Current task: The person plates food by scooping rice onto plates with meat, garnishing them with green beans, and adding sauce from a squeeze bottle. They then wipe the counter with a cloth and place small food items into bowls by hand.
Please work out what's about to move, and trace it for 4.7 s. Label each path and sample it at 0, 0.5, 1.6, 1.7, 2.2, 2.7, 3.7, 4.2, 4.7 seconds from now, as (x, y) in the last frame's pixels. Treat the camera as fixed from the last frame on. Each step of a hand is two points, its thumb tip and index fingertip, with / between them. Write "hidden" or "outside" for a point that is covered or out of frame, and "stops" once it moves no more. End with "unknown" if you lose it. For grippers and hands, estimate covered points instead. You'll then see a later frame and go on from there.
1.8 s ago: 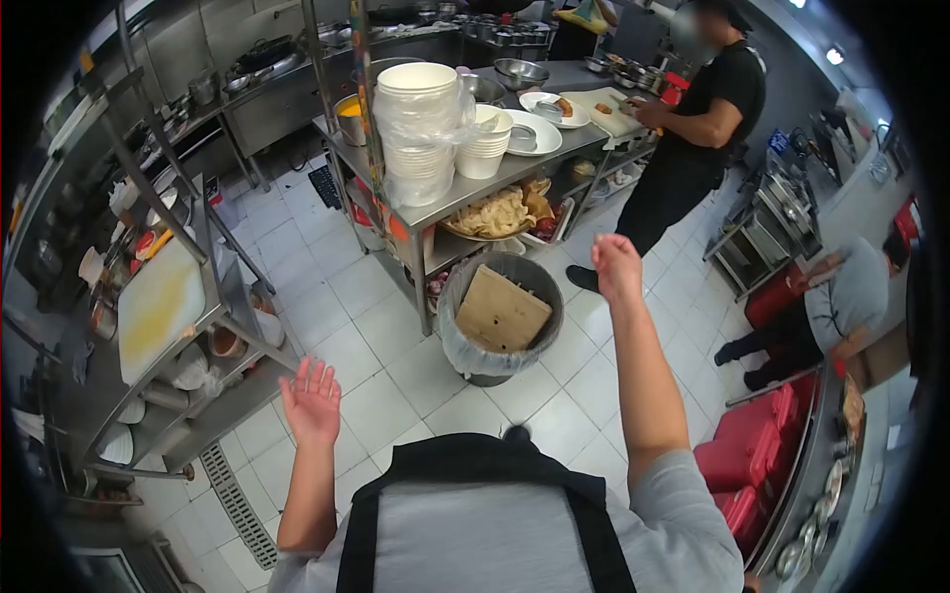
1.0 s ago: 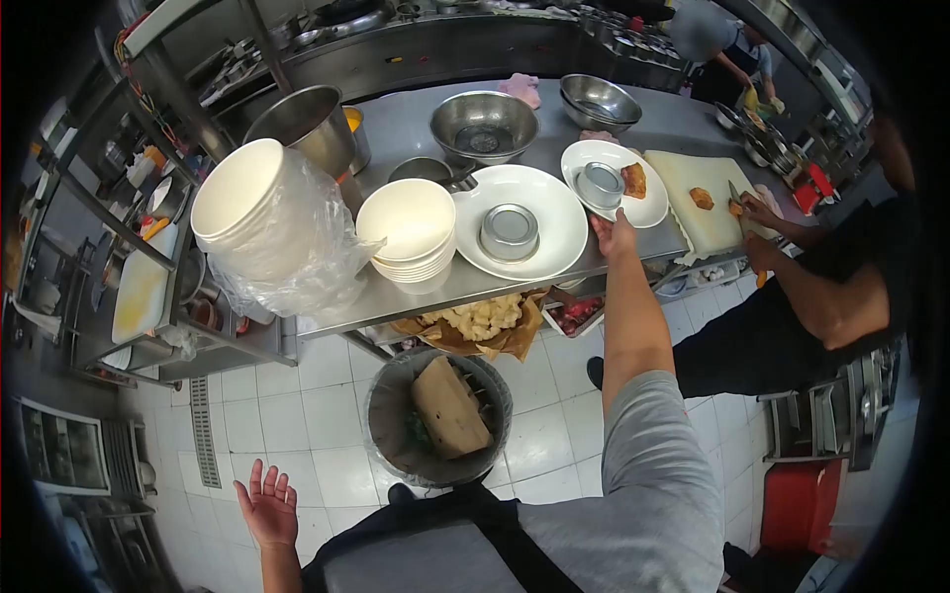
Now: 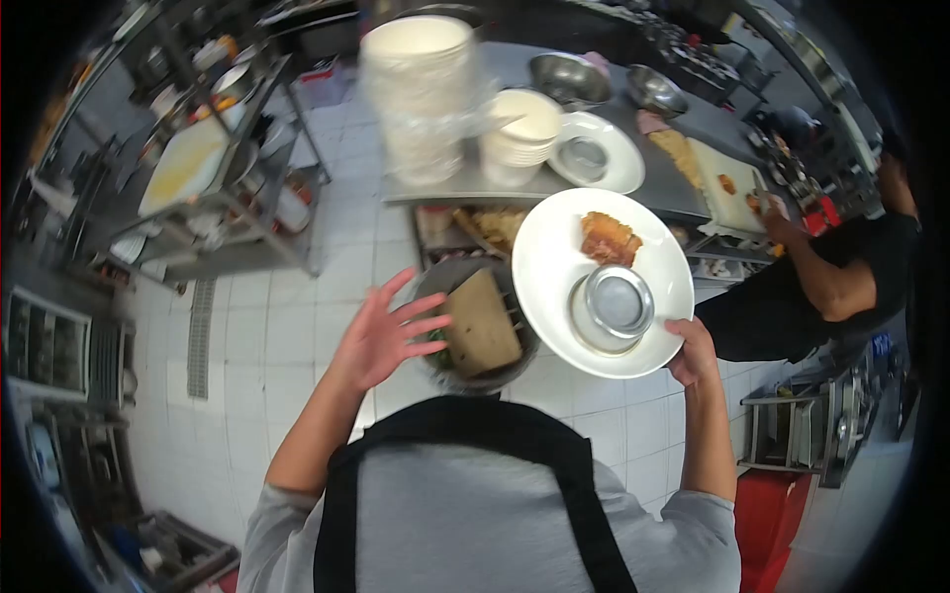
white plate with pork and rice: (603, 282) (229, 441) (99, 522) (97, 528) (86, 526) (87, 534) (97, 553) stops
round metal rice mold: (615, 305) (256, 452) (101, 514) (98, 520) (86, 520) (86, 528) (92, 549) stops
left hand: (368, 284)/(415, 273) (197, 451)/(201, 425) (119, 551)/(122, 548) (116, 554)/(120, 552) (100, 547)/(104, 548) (102, 553)/(105, 555) (105, 565)/(107, 570) (104, 558)/(107, 564) (98, 548)/(100, 549)
right hand: (669, 324)/(653, 305) (306, 415)/(304, 394) (89, 483)/(100, 488) (87, 492)/(96, 496) (81, 502)/(83, 503) (82, 513)/(84, 516) (91, 548)/(94, 549) (98, 556)/(99, 556) (93, 541)/(94, 546)

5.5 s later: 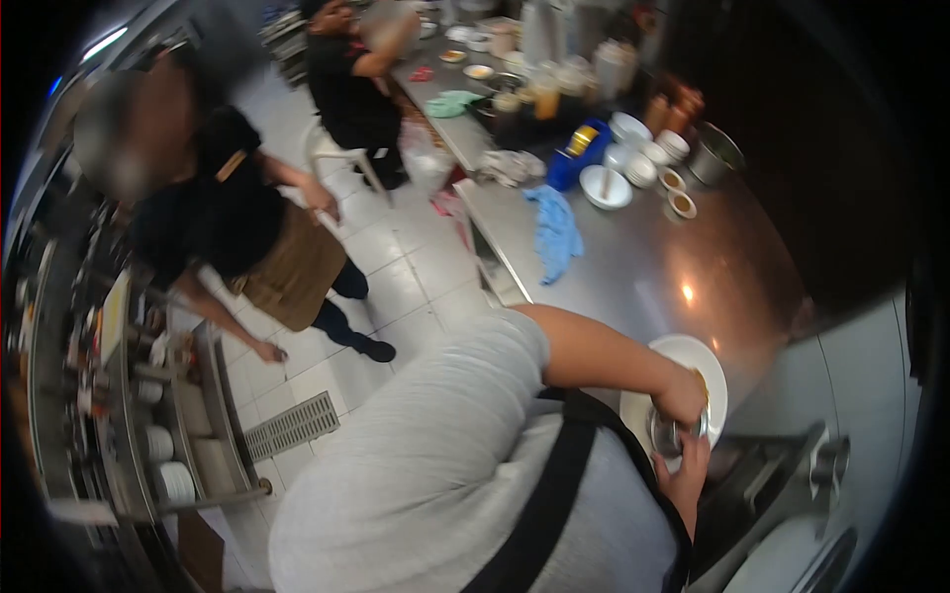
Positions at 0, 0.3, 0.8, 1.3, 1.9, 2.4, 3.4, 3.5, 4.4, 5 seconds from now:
round metal rice mold: (672, 430) (717, 441) (697, 502) (688, 505) (710, 474) (747, 461) (655, 389) (653, 388) (685, 393) (669, 376)
left hand: (662, 421)/(673, 419) (700, 421)/(740, 423) (652, 414)/(680, 449) (657, 415)/(677, 448) (702, 474)/(748, 452) (735, 449)/(785, 411) (642, 387)/(634, 362) (640, 384)/(634, 361) (669, 392)/(672, 357) (653, 376)/(648, 346)
right hand: (659, 459)/(682, 435) (704, 467)/(734, 452) (700, 524)/(697, 517) (696, 525)/(691, 517) (711, 497)/(704, 482) (754, 485)/(747, 469) (667, 454)/(673, 451) (667, 451)/(670, 450) (685, 431)/(689, 426) (836, 427)/(834, 427)

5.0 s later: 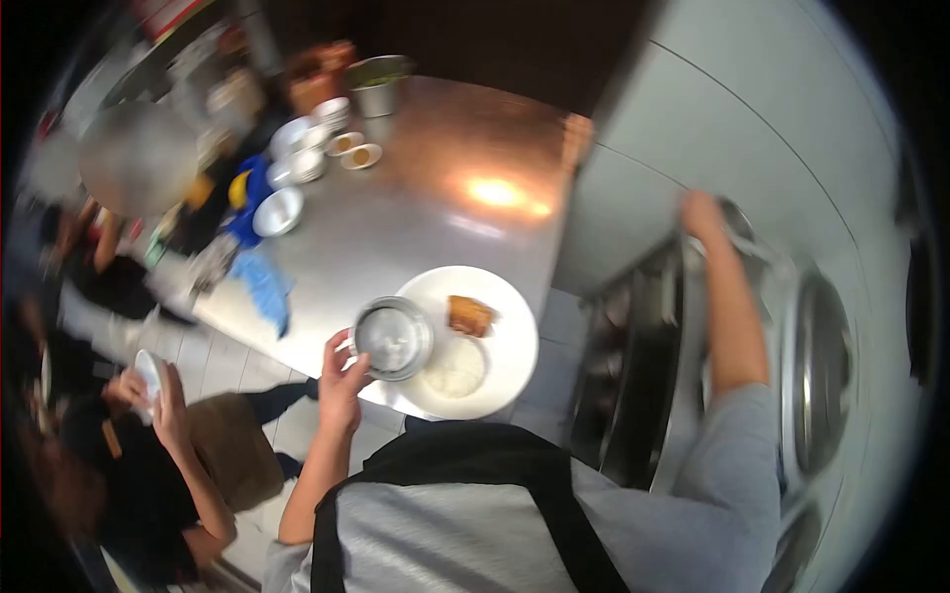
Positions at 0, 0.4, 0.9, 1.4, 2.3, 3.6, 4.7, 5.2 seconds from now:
round metal rice mold: (392, 338) (365, 370) (322, 371) (384, 333) (453, 336) (436, 336) (338, 347) (445, 365)
white plastic rice paddle: hidden hidden hidden (683, 165) (464, 344) (469, 376) (483, 372) (571, 290)
left hand: (367, 356)/(350, 331) (353, 393)/(332, 378) (311, 398)/(287, 384) (366, 353)/(347, 329) (435, 342)/(421, 316) (424, 357)/(410, 322) (315, 366)/(308, 351) (409, 367)/(411, 354)
right hand: (686, 205)/(686, 206) (676, 153)/(679, 151) (692, 151)/(694, 149) (734, 173)/(726, 169) (516, 390)/(498, 361) (518, 389)/(502, 374) (527, 389)/(518, 373) (555, 369)/(552, 352)

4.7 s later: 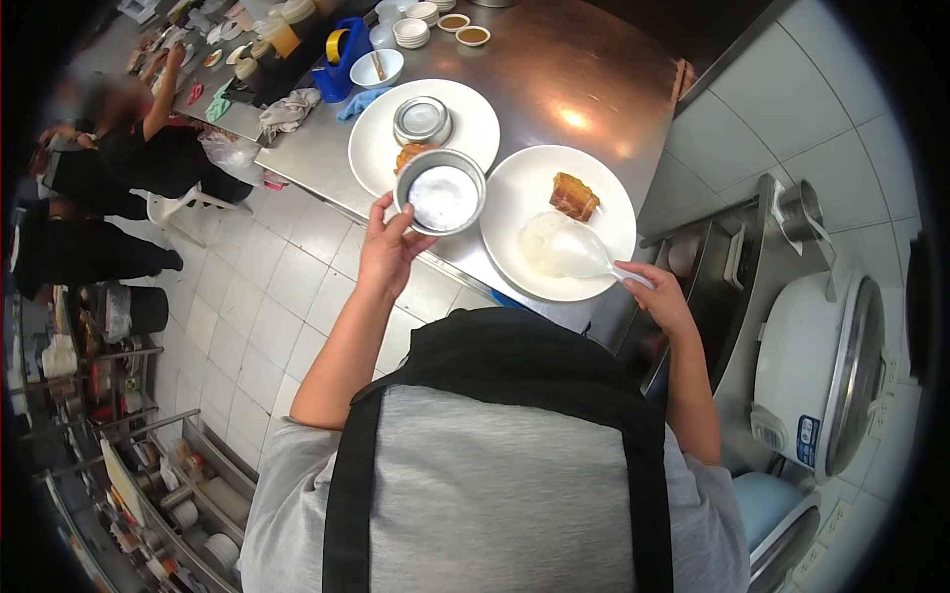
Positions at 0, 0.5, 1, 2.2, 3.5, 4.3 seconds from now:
round metal rice mold: (441, 193) (561, 232) (721, 223) hidden hidden hidden
round metal rice mold: (423, 122) (423, 122) (423, 122) (421, 121) (473, 75) (507, 111)
white plastic rice paddle: (582, 258) (704, 188) (775, 221) (548, 33) (481, 21) (533, 56)
left hand: (411, 207)/(401, 195) (527, 222)/(525, 214) (650, 230)/(646, 203) (393, 127)/(408, 123) (379, 131)/(424, 97) (389, 126)/(442, 120)
right hand: (628, 283)/(620, 266) (680, 256)/(674, 242) (741, 240)/(746, 238) (544, 83)/(537, 85) (463, 68)/(480, 60) (508, 88)/(524, 92)

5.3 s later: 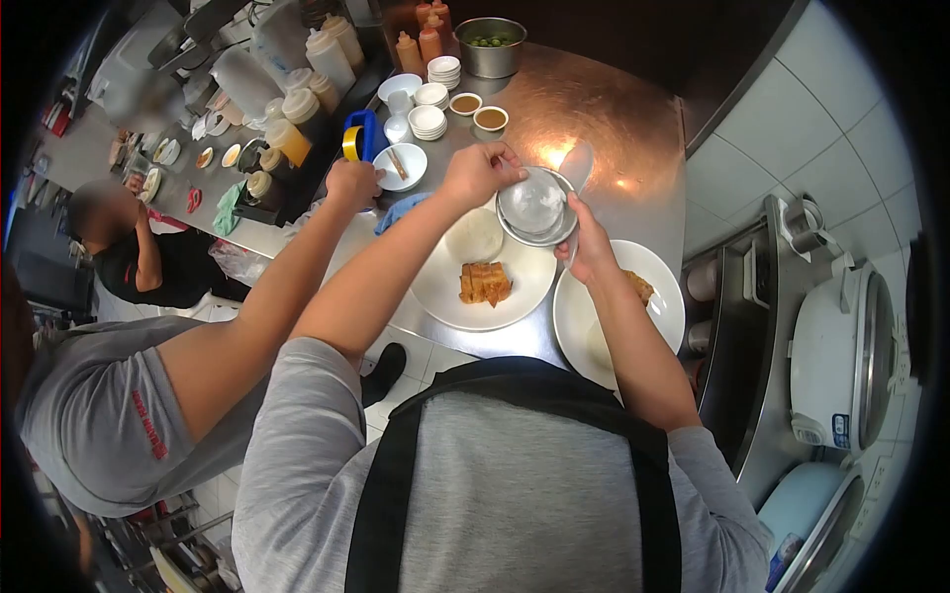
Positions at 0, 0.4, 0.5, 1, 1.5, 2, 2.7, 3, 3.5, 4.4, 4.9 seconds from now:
round metal rice mold: (537, 208) (475, 224) (454, 222) (459, 220) (481, 205) (480, 189) (421, 202) (412, 217) (397, 200) (801, 204) (790, 187)
white plastic rice paddle: (576, 170) (523, 167) (505, 166) (467, 207) (485, 216) (494, 232) (521, 235) (510, 237) (519, 234) (830, 234) (812, 236)
left hand: (522, 174)/(509, 164) (451, 223)/(454, 196) (425, 214)/(435, 189) (442, 189)/(455, 179) (477, 171)/(479, 169) (478, 161)/(481, 157) (392, 191)/(396, 171) (381, 216)/(379, 197) (371, 192)/(371, 190) (788, 195)/(783, 184) (779, 180)/(772, 172)
right hand: (570, 194)/(558, 209) (534, 204)/(534, 192) (538, 212)/(532, 189) (521, 204)/(513, 207) (524, 203)/(521, 209) (544, 227)/(534, 229) (559, 230)/(555, 228) (548, 234)/(544, 228) (567, 231)/(562, 225) (856, 221)/(852, 217) (820, 242)/(823, 240)

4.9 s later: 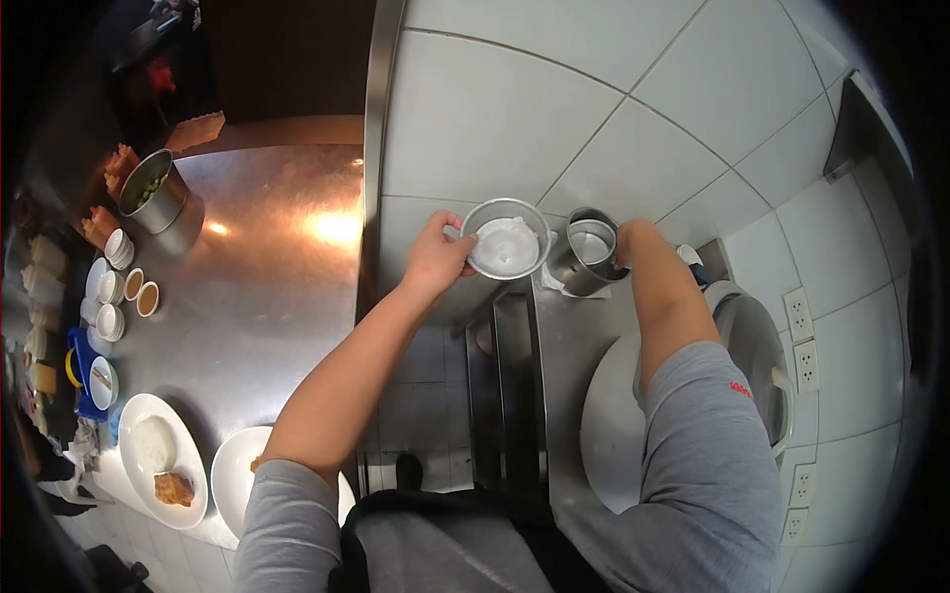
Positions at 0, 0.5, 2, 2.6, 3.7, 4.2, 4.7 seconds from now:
round metal rice mold: (505, 239) (601, 231) hidden hidden hidden hidden hidden
white plastic rice paddle: (606, 259) (645, 237) (624, 258) hidden hidden hidden hidden
left hand: (476, 239)/(465, 228) (585, 221)/(568, 211) outside outside/(329, 589) outside outside unknown
right hand: (619, 268)/(627, 258) (681, 240)/(685, 242) (648, 193)/(640, 194) (574, 139)/(595, 132) (220, 580)/(223, 569) (96, 557)/(95, 555) (92, 498)/(95, 496)

